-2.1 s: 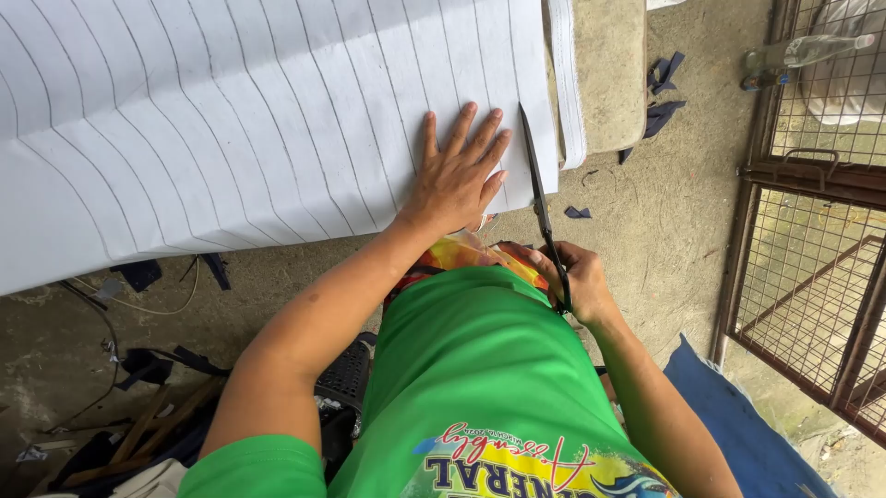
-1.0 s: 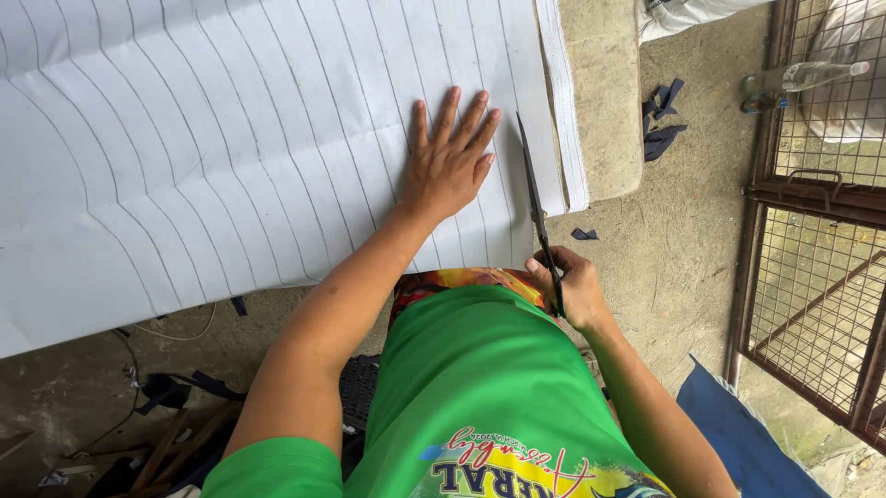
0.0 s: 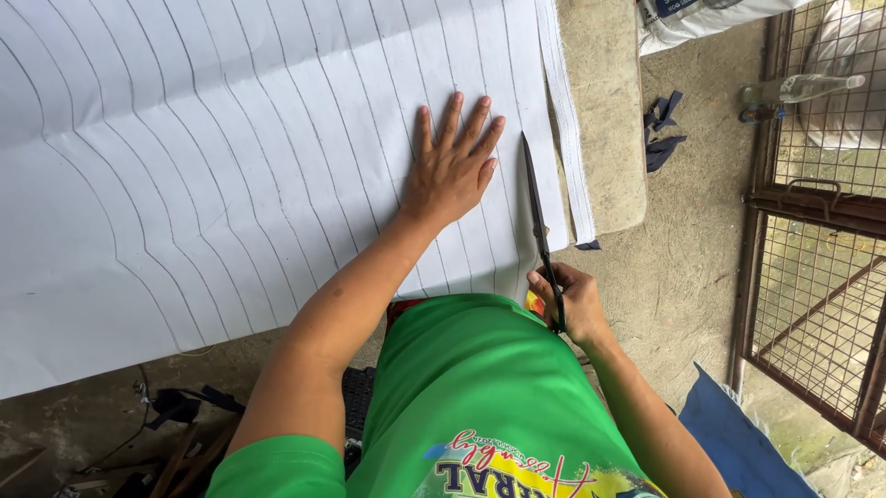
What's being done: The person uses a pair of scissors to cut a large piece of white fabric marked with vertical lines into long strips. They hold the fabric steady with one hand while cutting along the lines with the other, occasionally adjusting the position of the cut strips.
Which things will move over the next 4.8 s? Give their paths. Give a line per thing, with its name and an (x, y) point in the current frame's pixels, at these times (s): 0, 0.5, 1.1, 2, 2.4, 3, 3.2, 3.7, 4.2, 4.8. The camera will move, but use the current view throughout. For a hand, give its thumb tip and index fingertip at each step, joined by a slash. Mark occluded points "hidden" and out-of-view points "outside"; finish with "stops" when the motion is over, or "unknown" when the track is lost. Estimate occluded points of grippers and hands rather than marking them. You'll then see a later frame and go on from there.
large black scissors: (540, 232) (536, 213) (535, 180) (526, 131) (525, 132) (520, 88) (520, 84) (513, 46) (501, 3) outside
large white lined fabric sheet: (270, 166) (257, 148) (241, 112) (228, 93) (222, 87) (215, 73) (215, 70) (209, 67) (204, 66) (199, 61)
left hand: (497, 161)/(505, 117) (495, 161)/(502, 124) (487, 81)/(493, 27) (482, 78)/(487, 30) outside outside outside outside outside outside
right hand: (527, 274)/(533, 286) (524, 256)/(529, 264) (522, 225)/(529, 236) (513, 176)/(519, 188) (510, 174)/(520, 192) (507, 136)/(527, 158) (508, 134)/(532, 152) (499, 96)/(525, 119) (485, 53)/(518, 79) outside/(505, 31)

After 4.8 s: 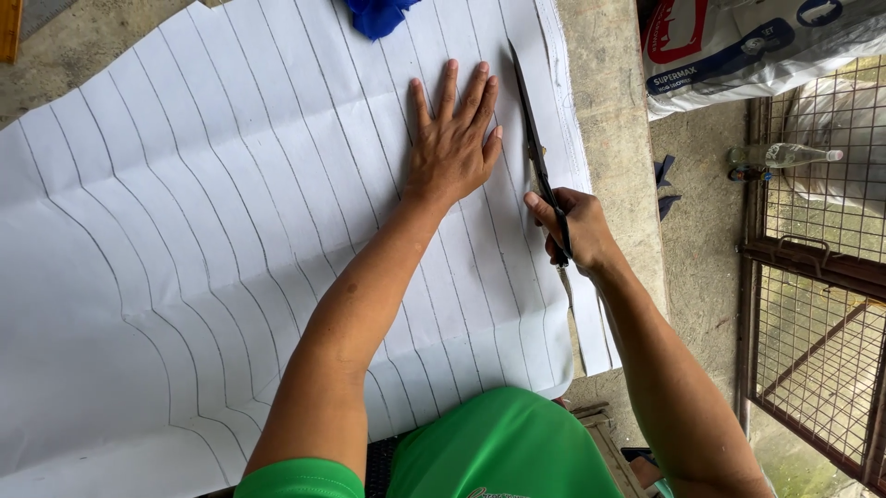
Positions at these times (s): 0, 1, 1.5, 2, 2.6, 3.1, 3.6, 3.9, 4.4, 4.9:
large black scissors: (537, 155) (526, 109) (523, 89) (521, 70) (511, 40) (563, 243) (534, 317) (578, 348) (573, 356) (598, 427)
large white lined fabric sheet: (277, 259) (269, 258) (267, 256) (267, 258) (258, 260) (268, 265) (292, 280) (289, 309) (315, 372) (301, 380)
left hand: (502, 130)/(496, 75) (499, 129)/(494, 75) (497, 130)/(492, 76) (497, 126)/(492, 74) (494, 131)/(492, 76) (485, 125)/(481, 71) (482, 281)/(484, 253) (483, 299)/(475, 259) (534, 358)/(531, 325) (511, 361)/(515, 328)
right hand: (525, 196)/(552, 223) (513, 149)/(543, 177) (508, 127)/(541, 156) (503, 103)/(524, 134) (493, 70)/(511, 106) (544, 290)/(548, 286) (532, 366)/(540, 331) (564, 394)/(567, 379) (566, 403)/(571, 388) (593, 477)/(593, 452)

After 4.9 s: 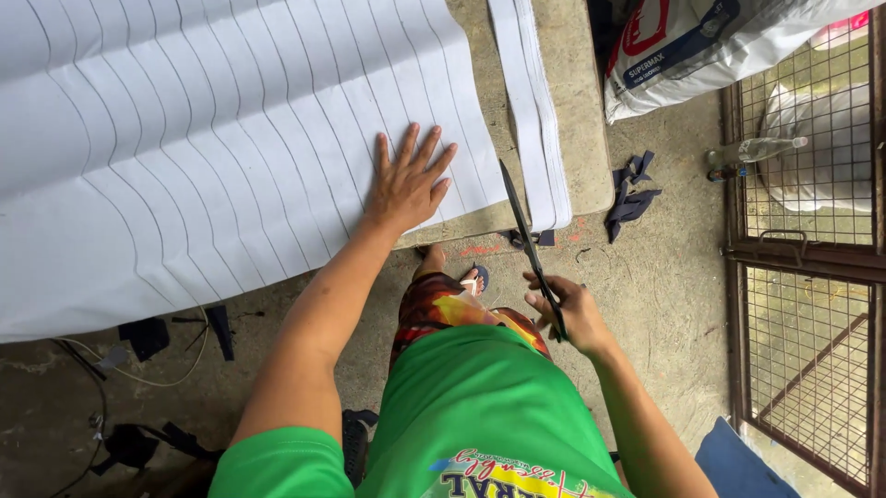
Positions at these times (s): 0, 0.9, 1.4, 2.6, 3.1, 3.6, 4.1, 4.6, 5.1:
large black scissors: (530, 249) (514, 274) (513, 269) (501, 241) (502, 247) (496, 231) (493, 223) (494, 206) (486, 180)
large white lined fabric sheet: (235, 138) (274, 185) (278, 191) (265, 174) (262, 163) (257, 155) (251, 142) (246, 127) (241, 117)
left hand: (448, 181)/(454, 148) (460, 198)/(465, 162) (460, 196)/(465, 160) (462, 220)/(469, 186) (450, 151)/(454, 112) (453, 165)/(457, 127) (456, 182)/(463, 148) (445, 112)/(443, 66) (446, 115)/(443, 69)
right hand: (522, 295)/(527, 288) (506, 315)/(506, 309) (506, 310)/(510, 313) (492, 278)/(496, 285) (492, 283)/(499, 296) (483, 268)/(495, 285) (482, 259)/(487, 271) (483, 244)/(491, 255) (473, 216)/(485, 228)

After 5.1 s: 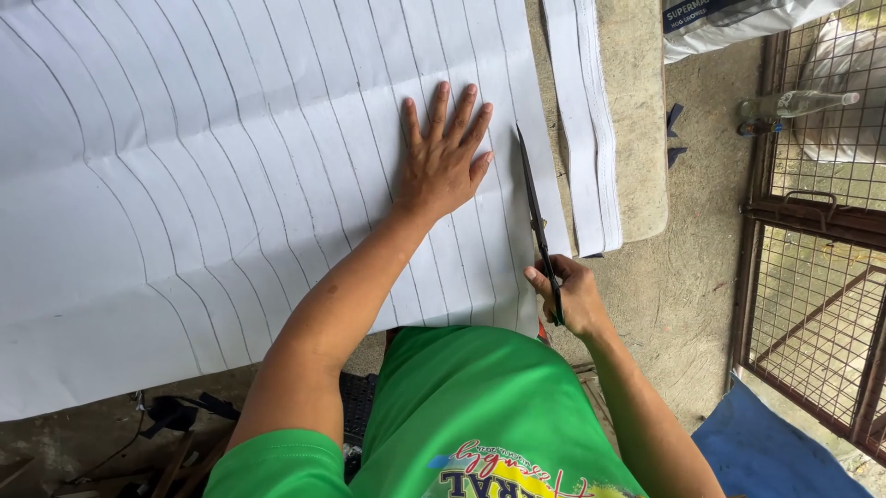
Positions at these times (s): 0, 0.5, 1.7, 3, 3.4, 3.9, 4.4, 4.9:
large black scissors: (537, 225) (536, 216) (524, 152) (520, 111) (515, 99) (510, 71) (505, 42) (498, 8)
large white lined fabric sheet: (266, 180) (263, 165) (256, 145) (239, 98) (232, 98) (234, 94) (230, 93) (225, 95)
left hand: (492, 154)/(491, 103) (489, 123)/(489, 76) (485, 103)/(490, 54) (474, 9)/outside (468, 7)/outside outside (466, 1)/outside outside
right hand: (525, 269)/(536, 277) (523, 256)/(533, 274) (509, 194)/(529, 217) (509, 159)/(541, 181) (503, 146)/(542, 168) (498, 120)/(544, 139) (491, 91)/(538, 111) (483, 60)/(529, 84)

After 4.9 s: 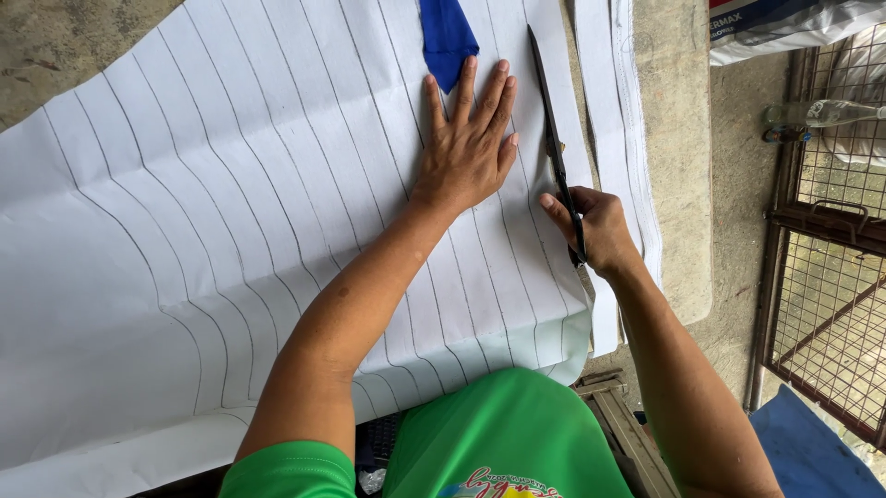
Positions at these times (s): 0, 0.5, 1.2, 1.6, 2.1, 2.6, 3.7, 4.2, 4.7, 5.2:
large black scissors: (554, 148) (549, 122) (546, 83) (544, 71) (536, 33) (565, 93) (573, 320) (613, 383) (603, 404) (589, 396)
large white lined fabric sheet: (293, 249) (292, 249) (288, 249) (285, 246) (284, 249) (279, 245) (286, 267) (326, 344) (341, 368) (366, 381)
left hand: (518, 135)/(515, 77) (518, 135)/(514, 75) (511, 133)/(513, 77) (510, 134)/(513, 76) (509, 135)/(512, 76) (512, 135)/(511, 75) (500, 238)/(499, 197) (545, 337)/(548, 302) (548, 340)/(552, 308) (548, 335)/(555, 307)
right hand: (540, 196)/(586, 221) (536, 170)/(573, 199) (530, 121)/(545, 165) (527, 113)/(545, 152) (515, 71)/(536, 116) (549, 147)/(555, 171) (564, 377)/(568, 356) (612, 433)/(607, 406) (607, 448)/(601, 429) (588, 447)/(583, 422)

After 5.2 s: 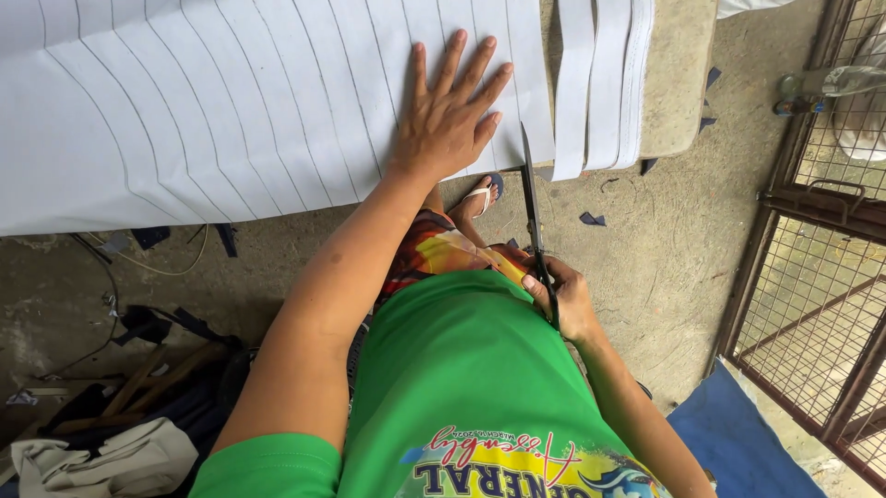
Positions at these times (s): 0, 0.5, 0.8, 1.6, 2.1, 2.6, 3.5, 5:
large black scissors: (534, 228) (536, 230) (534, 232) (530, 190) (526, 196) (528, 157) (524, 173) (515, 120)
large white lined fabric sheet: (263, 104) (271, 109) (270, 110) (256, 87) (239, 61) (233, 44) (223, 35) outside
left hand: (498, 114)/(512, 64) (498, 113)/(511, 65) (495, 114)/(510, 65) (498, 132)/(506, 77) (491, 43)/outside (481, 42)/outside (479, 39)/outside (474, 49)/outside
right hand: (522, 278)/(523, 266) (524, 278)/(522, 271) (523, 276)/(525, 283) (513, 235)/(518, 239) (510, 234)/(507, 234) (507, 201)/(514, 217) (507, 218)/(508, 225) (496, 168)/(503, 178)

